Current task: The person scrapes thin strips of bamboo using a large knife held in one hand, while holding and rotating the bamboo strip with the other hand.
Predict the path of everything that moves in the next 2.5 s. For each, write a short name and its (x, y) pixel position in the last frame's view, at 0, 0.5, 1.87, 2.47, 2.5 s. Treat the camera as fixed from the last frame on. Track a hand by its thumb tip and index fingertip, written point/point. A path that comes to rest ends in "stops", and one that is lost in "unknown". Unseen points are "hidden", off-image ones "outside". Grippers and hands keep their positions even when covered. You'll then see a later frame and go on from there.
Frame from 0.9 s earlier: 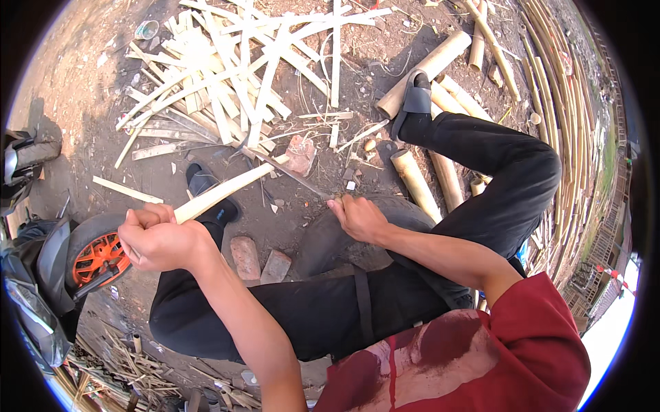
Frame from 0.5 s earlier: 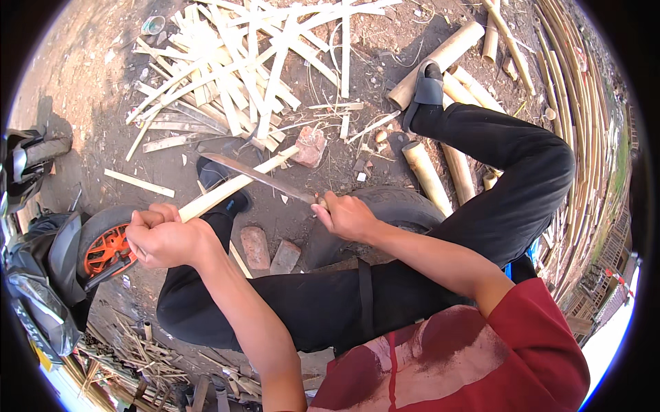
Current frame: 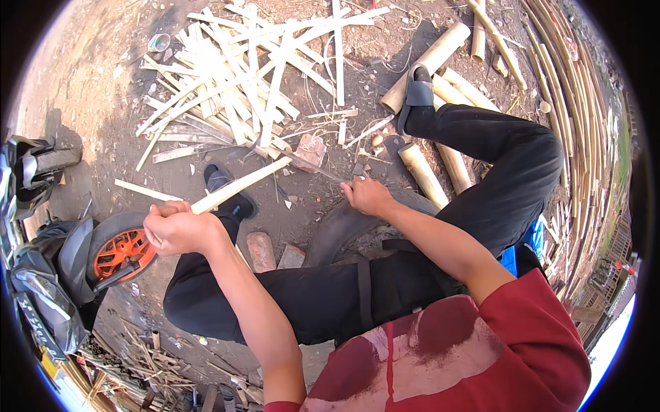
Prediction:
large knife with wooden handle: (309, 166) (313, 164) (423, 19) (326, 65) (328, 67)
pale bamboo strip: (238, 185) (244, 187) hidden (270, 186) (270, 186)
left hand: (148, 211)/(163, 221) (157, 204)/(171, 216) (310, 161)/(289, 132) (263, 184)/(259, 182) (264, 184)/(260, 182)
right hand: (338, 186)/(353, 192) (345, 183)/(359, 194) (361, 116)/(385, 96) (339, 150)/(358, 146) (340, 150)/(359, 147)

